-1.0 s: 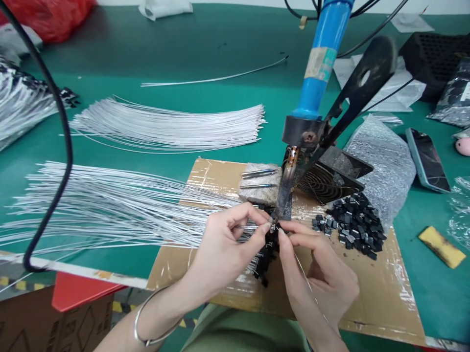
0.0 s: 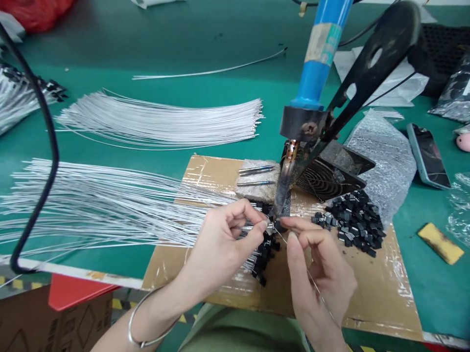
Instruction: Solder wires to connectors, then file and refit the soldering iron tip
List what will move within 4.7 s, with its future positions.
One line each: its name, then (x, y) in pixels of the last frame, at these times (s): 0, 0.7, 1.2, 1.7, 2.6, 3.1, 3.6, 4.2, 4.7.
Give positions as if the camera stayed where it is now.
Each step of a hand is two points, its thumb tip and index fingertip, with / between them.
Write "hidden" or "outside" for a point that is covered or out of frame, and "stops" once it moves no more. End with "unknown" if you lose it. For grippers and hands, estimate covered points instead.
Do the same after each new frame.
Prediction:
single white wire with black connector: (248, 226) (247, 225) (246, 225) (247, 225) (246, 224) (247, 225) (246, 229) (238, 244) hidden
thin solder wire: (311, 279) (304, 276) (304, 276) (305, 277) (305, 276) (305, 277) (311, 279) (346, 269) (342, 272)
left hand: (268, 222)/(261, 231) (267, 221)/(261, 230) (268, 222)/(262, 232) (269, 220)/(261, 230) (270, 221)/(261, 229) (270, 221)/(261, 229) (263, 227)/(262, 236) (254, 240)/(251, 251) (234, 250)/(244, 237)
right hand: (290, 242)/(292, 252) (287, 238)/(289, 252) (286, 240)/(288, 252) (286, 239)/(288, 251) (283, 239)/(288, 252) (287, 237)/(289, 252) (291, 237)/(291, 255) (377, 266)/(320, 246) (361, 258)/(310, 249)

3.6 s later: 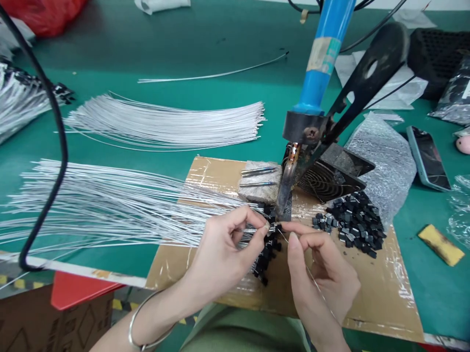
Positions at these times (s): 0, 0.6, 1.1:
single white wire with black connector: (249, 229) (241, 243) hidden
thin solder wire: (312, 278) (346, 268) (342, 271)
left hand: (265, 227)/(264, 235) (256, 240)/(254, 250) (237, 249)/(246, 237)
right hand: (293, 237)/(293, 254) (377, 265)/(321, 245) (361, 257)/(311, 249)

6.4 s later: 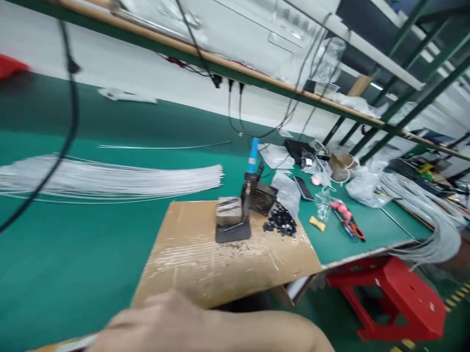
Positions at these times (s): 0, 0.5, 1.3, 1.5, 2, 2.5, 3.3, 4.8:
yellow sponge: (317, 224) (312, 223) (253, 228) (243, 230) (242, 235) (242, 232) (314, 228) (240, 230)

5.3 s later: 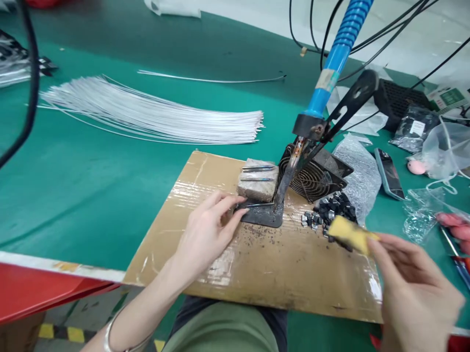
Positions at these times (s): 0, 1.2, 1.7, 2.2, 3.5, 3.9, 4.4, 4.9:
yellow sponge: (352, 236) (402, 250) stops
orange-handled scissors: hidden hidden outside (317, 351) (241, 219) (238, 214) (236, 212) (234, 214)
dark-handled screwdriver: (457, 258) outside outside (333, 327) (320, 225) (318, 223) (321, 224) (320, 210)
metal soldering tip: (257, 205) (264, 239) stops
right hand: (363, 240)/(375, 236) (468, 262)/outside outside outside/(308, 350) (318, 229)/(312, 227) (320, 229)/(314, 228) (321, 216)/(309, 231) (315, 207)/(339, 222)

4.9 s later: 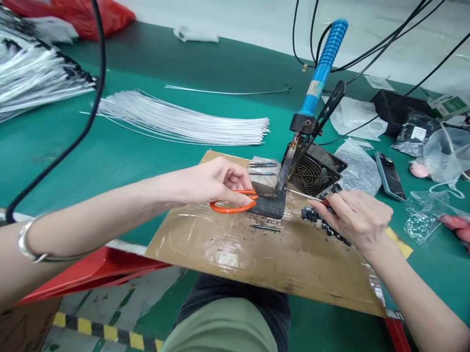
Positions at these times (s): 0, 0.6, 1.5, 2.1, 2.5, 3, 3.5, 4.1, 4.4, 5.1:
orange-handled scissors: (239, 199) (238, 206) (216, 201) (199, 198) stops
dark-handled screwdriver: (317, 200) (317, 201) (351, 218) (379, 206) (372, 207) (364, 207) (399, 251) (306, 235) (310, 238) (308, 240)
small sandpaper scrap: hidden hidden hidden hidden hidden hidden hidden (252, 254) (261, 283) (263, 289)
worn soldering tip: (275, 195) (267, 199) (263, 196) stops
metal soldering tip: hidden hidden (261, 164) (261, 164) (261, 164) (263, 164) (222, 209) (275, 249) (281, 246) (278, 250)
left hand: (255, 205)/(249, 201) (240, 208)/(238, 206) unknown
right hand: (312, 197)/(335, 211) (310, 199)/(328, 210) (346, 216)/(352, 224) (370, 212)/(365, 210) (366, 210)/(360, 212) (359, 211)/(359, 212) (350, 225)/(348, 234) (271, 248)/(273, 251) (279, 245)/(281, 250) (276, 247)/(280, 251)

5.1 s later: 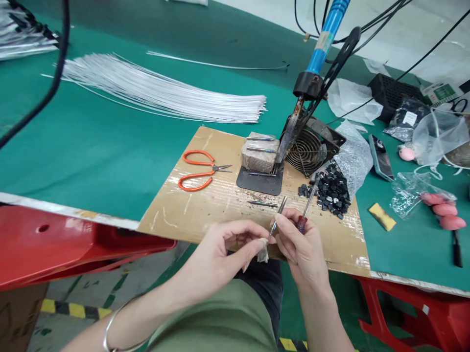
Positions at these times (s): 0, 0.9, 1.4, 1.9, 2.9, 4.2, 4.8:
dark-handled screwdriver: (306, 208) (285, 220) (353, 206) (348, 209) (334, 217) (308, 215) (308, 213)
metal soldering tip: (277, 218) (253, 223) (262, 138) hidden hidden hidden hidden
metal soldering tip: hidden hidden hidden (262, 139) (226, 197) (283, 223) (281, 222)
left hand: (270, 241)/(272, 246) (239, 208)/(245, 215) (252, 137)/(253, 141) (254, 133)/(248, 139) (212, 185)/(201, 195) (271, 250)/(275, 249) (269, 248)/(272, 246)
right hand: (276, 213)/(278, 221) (269, 223)/(265, 226) (328, 210)/(330, 212) unknown

